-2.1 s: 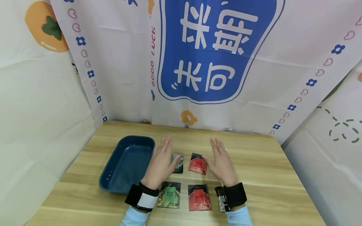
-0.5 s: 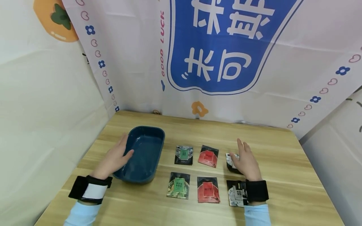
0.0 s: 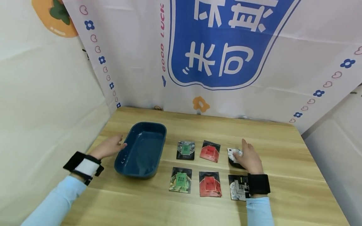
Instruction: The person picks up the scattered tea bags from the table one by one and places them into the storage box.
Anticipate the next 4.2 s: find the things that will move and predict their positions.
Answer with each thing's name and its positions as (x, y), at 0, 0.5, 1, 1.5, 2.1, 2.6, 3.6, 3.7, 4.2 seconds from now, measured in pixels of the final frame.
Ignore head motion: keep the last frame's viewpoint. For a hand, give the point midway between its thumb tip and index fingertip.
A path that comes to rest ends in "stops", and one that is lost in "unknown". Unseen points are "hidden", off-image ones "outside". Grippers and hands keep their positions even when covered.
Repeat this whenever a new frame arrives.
white and black tea bag: (235, 158) (235, 158) (234, 158) (239, 155) (238, 149) (234, 148) (223, 144) (222, 144) (218, 142)
left hand: (120, 141) (121, 147) (121, 148) stops
right hand: (233, 148) (234, 154) (231, 156) (234, 150) (235, 147) (230, 145) (220, 142) (219, 141) (215, 140)

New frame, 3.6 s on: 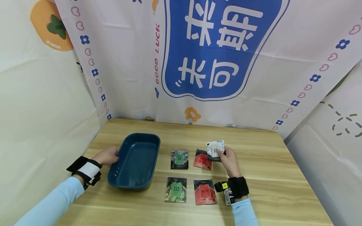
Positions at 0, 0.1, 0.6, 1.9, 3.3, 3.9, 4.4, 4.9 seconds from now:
white and black tea bag: (215, 151) (214, 150) (211, 149) (195, 146) (181, 145) (175, 144) (172, 146) (167, 147)
right hand: (212, 149) (211, 148) (208, 147) (192, 145) (177, 145) (172, 145) (169, 146) (163, 145)

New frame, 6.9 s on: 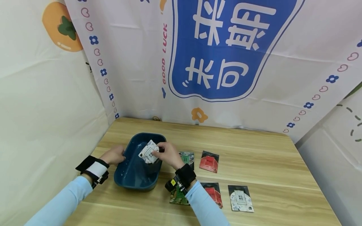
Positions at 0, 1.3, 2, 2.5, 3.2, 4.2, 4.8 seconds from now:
white and black tea bag: (150, 152) (139, 173) stops
right hand: (149, 152) (176, 152) (195, 153) (208, 155) (208, 158) (214, 152) (207, 155)

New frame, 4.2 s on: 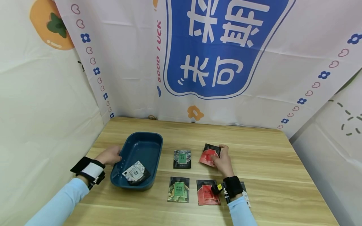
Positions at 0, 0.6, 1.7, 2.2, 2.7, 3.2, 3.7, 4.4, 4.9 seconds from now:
red and black tea bag: (210, 155) (207, 154) (198, 155) (194, 153) (190, 152) (185, 152) (180, 152) (175, 152) (171, 152)
right hand: (211, 150) (204, 153) (197, 156) (192, 153) (188, 152) (183, 152) (179, 153) (173, 152) (170, 150)

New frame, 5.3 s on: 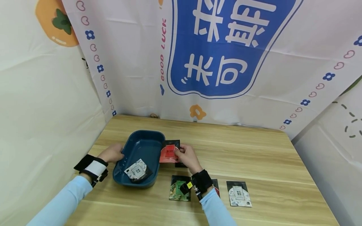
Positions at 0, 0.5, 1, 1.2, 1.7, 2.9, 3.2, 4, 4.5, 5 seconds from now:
red and black tea bag: (170, 151) (161, 153) (156, 155) (152, 156) (147, 167) stops
dark green tea bag: (181, 163) (181, 163) (181, 163) (181, 163) (181, 163) (181, 163) (185, 158) (189, 161) (191, 160) (193, 157)
right hand: (169, 150) (162, 153) (156, 154) (153, 154) (153, 153) (181, 153) (181, 153) (182, 155) (185, 153) (188, 150)

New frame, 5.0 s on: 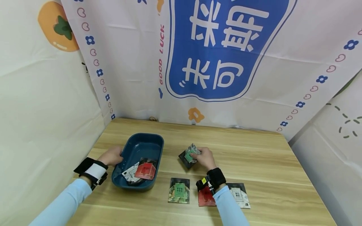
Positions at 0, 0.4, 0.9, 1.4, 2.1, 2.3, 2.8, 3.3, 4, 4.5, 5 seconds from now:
dark green tea bag: (189, 156) (188, 155) (186, 154) (185, 155) (181, 154) (180, 154) (176, 154) (175, 154) (170, 156) (168, 155) (165, 156)
right hand: (186, 152) (185, 152) (184, 152) (183, 152) (180, 152) (178, 152) (175, 151) (174, 151) (168, 152) (166, 151) (163, 151)

